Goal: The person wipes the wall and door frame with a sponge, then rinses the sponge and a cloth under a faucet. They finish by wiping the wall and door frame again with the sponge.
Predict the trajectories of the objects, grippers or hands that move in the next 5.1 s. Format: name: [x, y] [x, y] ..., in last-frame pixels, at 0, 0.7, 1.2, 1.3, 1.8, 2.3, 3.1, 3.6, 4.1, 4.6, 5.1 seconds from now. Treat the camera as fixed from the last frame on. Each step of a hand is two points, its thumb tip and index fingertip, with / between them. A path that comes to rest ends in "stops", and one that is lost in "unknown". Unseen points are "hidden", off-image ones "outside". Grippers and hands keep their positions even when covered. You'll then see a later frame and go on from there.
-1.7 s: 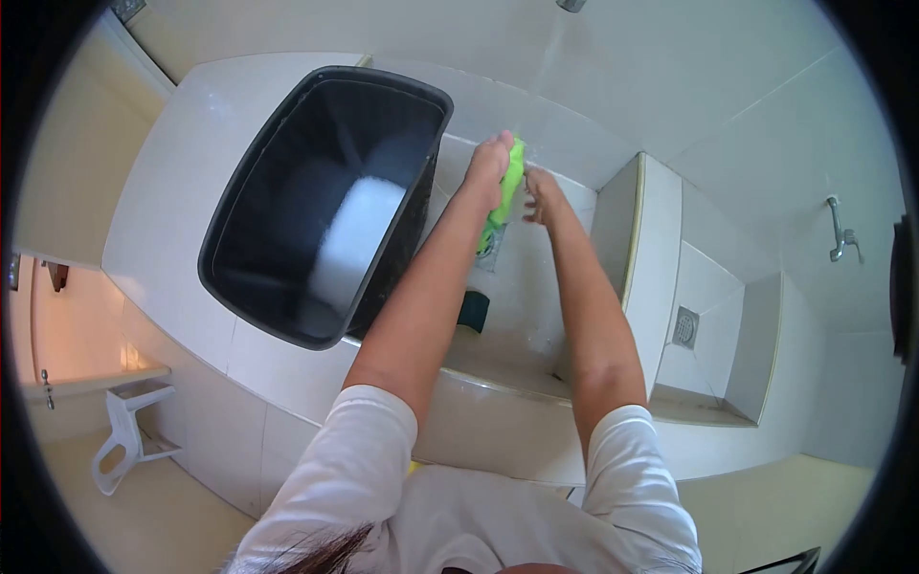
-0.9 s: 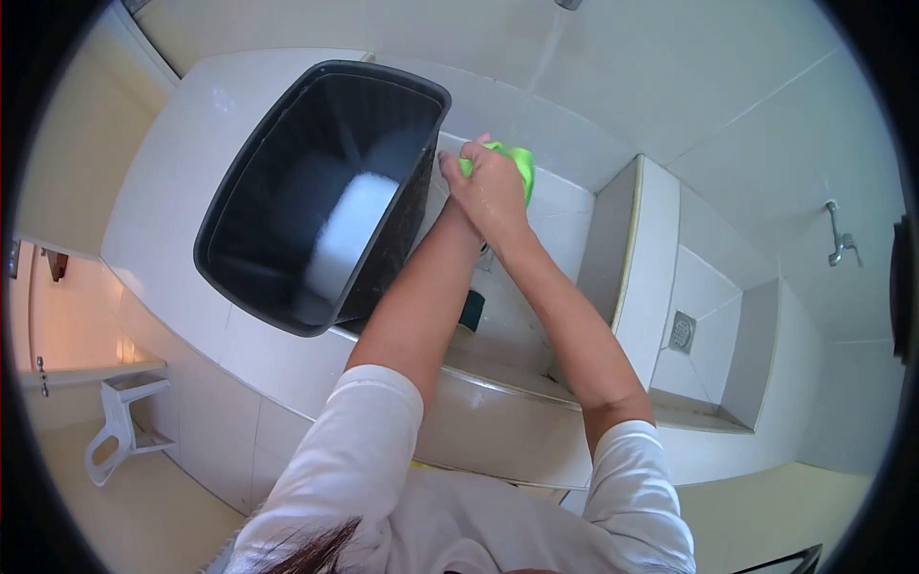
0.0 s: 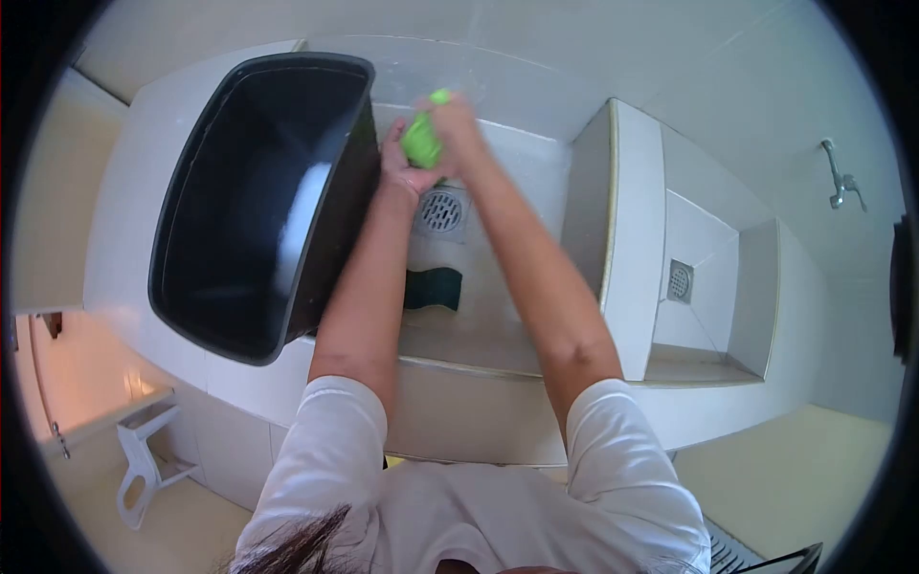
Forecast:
bright green cloth: [422, 138] [455, 139] [445, 137] [441, 140] [464, 133] [461, 159] [511, 164] [519, 168] [530, 232] [620, 310] [682, 372]
left hand: [406, 116]/[436, 111] [441, 101]/[464, 107] [428, 115]/[431, 108] [414, 125]/[418, 119] [445, 104]/[469, 100] [434, 151]/[427, 154] [496, 165]/[500, 133] [437, 190]/[466, 165] [555, 226]/[569, 245] [547, 277]/[542, 271] [512, 244]/[512, 211]
right hand: [421, 103]/[423, 105] [471, 117]/[480, 127] [457, 93]/[430, 107] [446, 85]/[432, 102] [454, 97]/[464, 107] [486, 102]/[476, 112] [515, 152]/[488, 149] [526, 155]/[503, 145] [470, 309]/[457, 297] [441, 301]/[453, 284] [603, 350]/[615, 340]

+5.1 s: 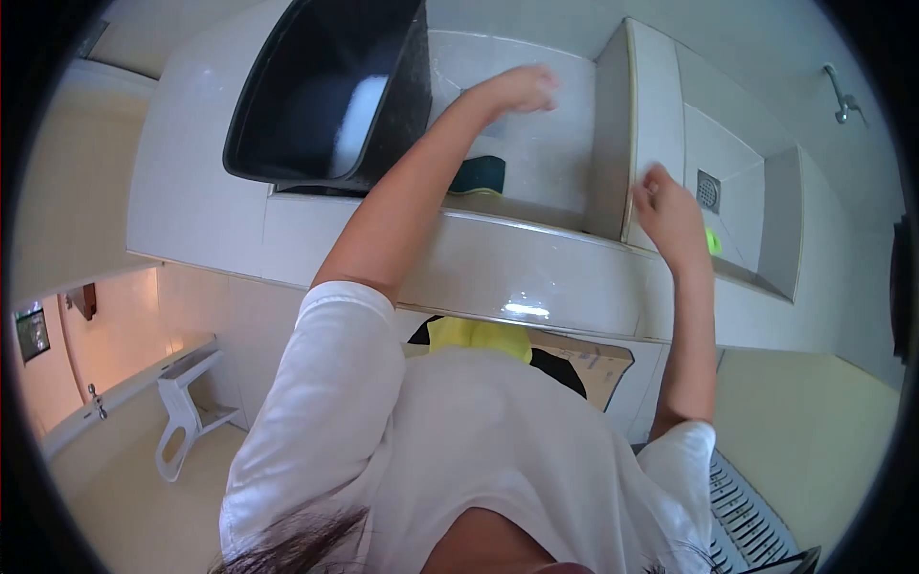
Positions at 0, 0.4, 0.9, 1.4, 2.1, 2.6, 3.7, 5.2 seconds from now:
bright green cloth: [711, 241] [683, 275] hidden hidden hidden hidden [652, 289] [652, 289]
green and yellow sponge: [480, 175] [478, 174] [498, 163] [507, 58] [508, 19] [490, 44] [524, 151] [568, 458]
left hand: [549, 113]/[547, 92] [456, 178]/[450, 169] [484, 171]/[488, 156] [471, 133]/[481, 97] [411, 192]/[419, 159] [430, 190]/[430, 165] unknown
right hand: [633, 187]/[643, 183] [656, 246]/[665, 214] [603, 193]/[614, 157] [500, 51]/[493, 48] [506, 7]/[495, 5] [493, 14]/[491, 23] [528, 149]/[532, 129] [576, 454]/[575, 446]

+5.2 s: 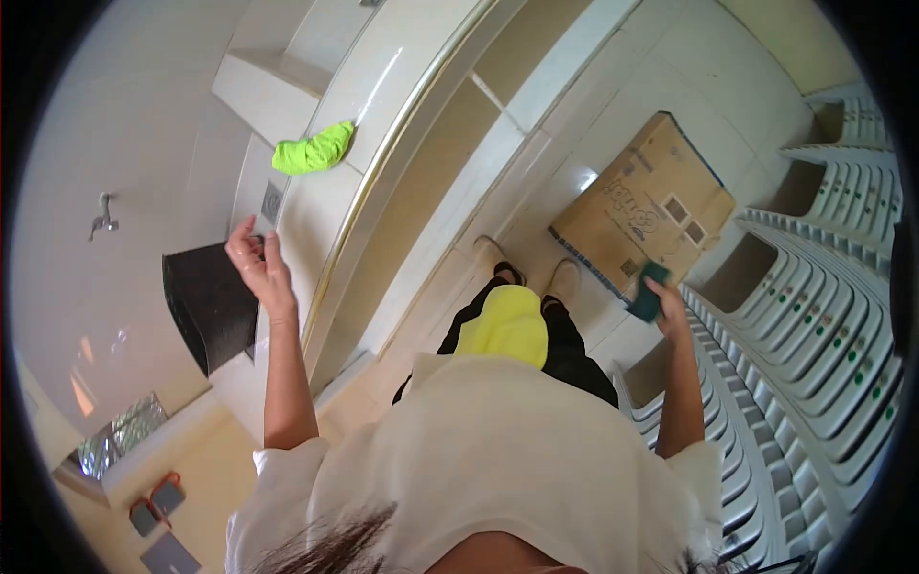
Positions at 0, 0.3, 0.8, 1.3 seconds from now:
green and yellow sponge: [649, 291] [658, 383] [610, 289] [564, 211]
left hand: [272, 231]/[254, 216] [300, 234]/[289, 224] stops
right hand: [648, 279]/[647, 269] [660, 364]/[663, 361] [606, 280]/[612, 274] [566, 210]/[568, 197]

